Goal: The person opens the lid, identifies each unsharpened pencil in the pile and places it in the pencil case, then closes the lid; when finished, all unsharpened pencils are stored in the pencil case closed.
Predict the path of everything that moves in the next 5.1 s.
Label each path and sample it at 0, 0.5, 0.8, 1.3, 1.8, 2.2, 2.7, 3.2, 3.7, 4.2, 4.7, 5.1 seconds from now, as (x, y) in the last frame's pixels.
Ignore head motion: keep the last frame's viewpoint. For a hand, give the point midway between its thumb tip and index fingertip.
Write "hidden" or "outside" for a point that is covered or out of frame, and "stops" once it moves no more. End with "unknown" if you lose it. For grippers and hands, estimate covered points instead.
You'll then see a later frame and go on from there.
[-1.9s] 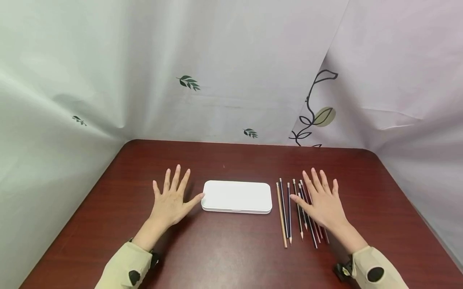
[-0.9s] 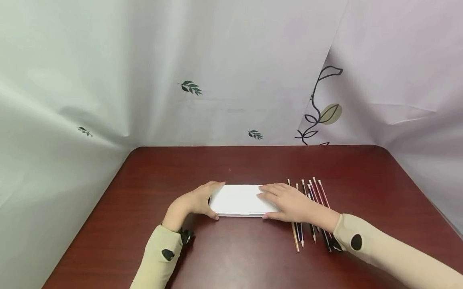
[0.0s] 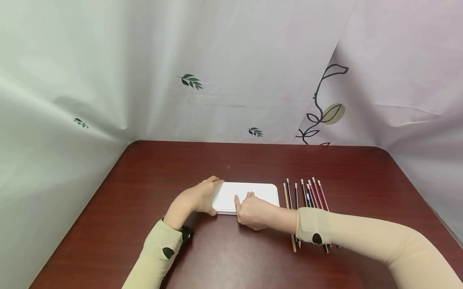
white plastic pencil case: (245, 197) (244, 198) (243, 198) (243, 195) (244, 189) stops
natural wood pencil: (289, 214) (289, 214) (289, 214) (289, 214) (289, 214) (289, 214) (289, 214) (289, 214) (290, 219) (288, 216) (289, 196) (284, 167)
left hand: (216, 200) (217, 199) (216, 200) (212, 195) (209, 193) (211, 195) (212, 201) stops
right hand: (236, 208) (238, 209) (253, 202) (261, 180) (264, 166) (266, 168) (269, 171) (281, 187) (284, 214) (283, 214) (287, 193) (280, 164)

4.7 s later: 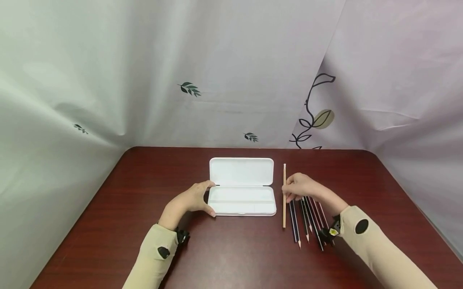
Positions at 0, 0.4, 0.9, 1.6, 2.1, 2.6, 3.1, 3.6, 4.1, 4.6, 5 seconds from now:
natural wood pencil: (284, 196) (279, 168) (255, 177) (243, 190) (242, 199) stops
dark blue striped pencil: (292, 213) (292, 213) (292, 213) (292, 213) (292, 213) (292, 213) (292, 213) (289, 211) (285, 211) (286, 208) (284, 192)
right hand: (282, 194) (275, 166) (257, 188) (252, 199) (251, 202) (263, 195) (284, 200) (286, 207) (281, 205) (283, 203) (281, 187)

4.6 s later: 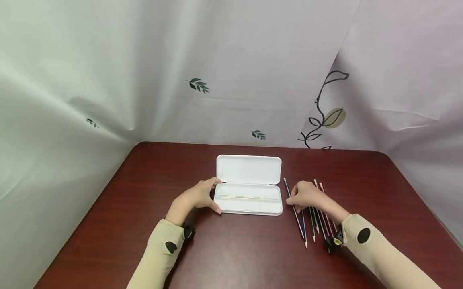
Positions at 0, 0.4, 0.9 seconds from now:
dark blue striped pencil: (294, 208) (292, 193) (278, 164)
right hand: (290, 203) (289, 187) (279, 161)

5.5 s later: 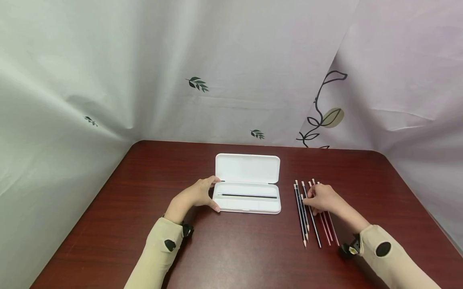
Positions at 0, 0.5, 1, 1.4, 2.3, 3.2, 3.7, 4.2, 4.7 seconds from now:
dark blue striped pencil: (313, 214) (306, 191) (290, 167) (270, 170) (247, 188) (248, 194) stops
right hand: (305, 204) (301, 182) (286, 161) (266, 168) (257, 194) (275, 192) (306, 200) (321, 215) (317, 216)

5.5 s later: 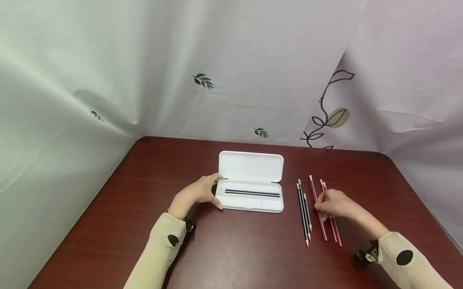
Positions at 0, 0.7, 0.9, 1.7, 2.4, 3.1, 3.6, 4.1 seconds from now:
red striped pencil: (318, 208) (286, 172) (274, 171) (252, 184) (250, 189) stops
right hand: (316, 210) (284, 176) (273, 175) (252, 187) (253, 192) (287, 193) (315, 204) (330, 214)

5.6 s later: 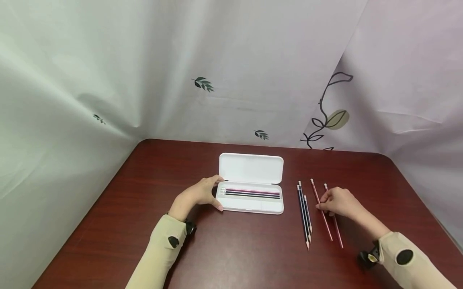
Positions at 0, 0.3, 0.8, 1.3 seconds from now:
red striped pencil: (322, 210) (322, 208) (313, 185) (293, 162)
right hand: (319, 210) (319, 208) (312, 184) (295, 162)

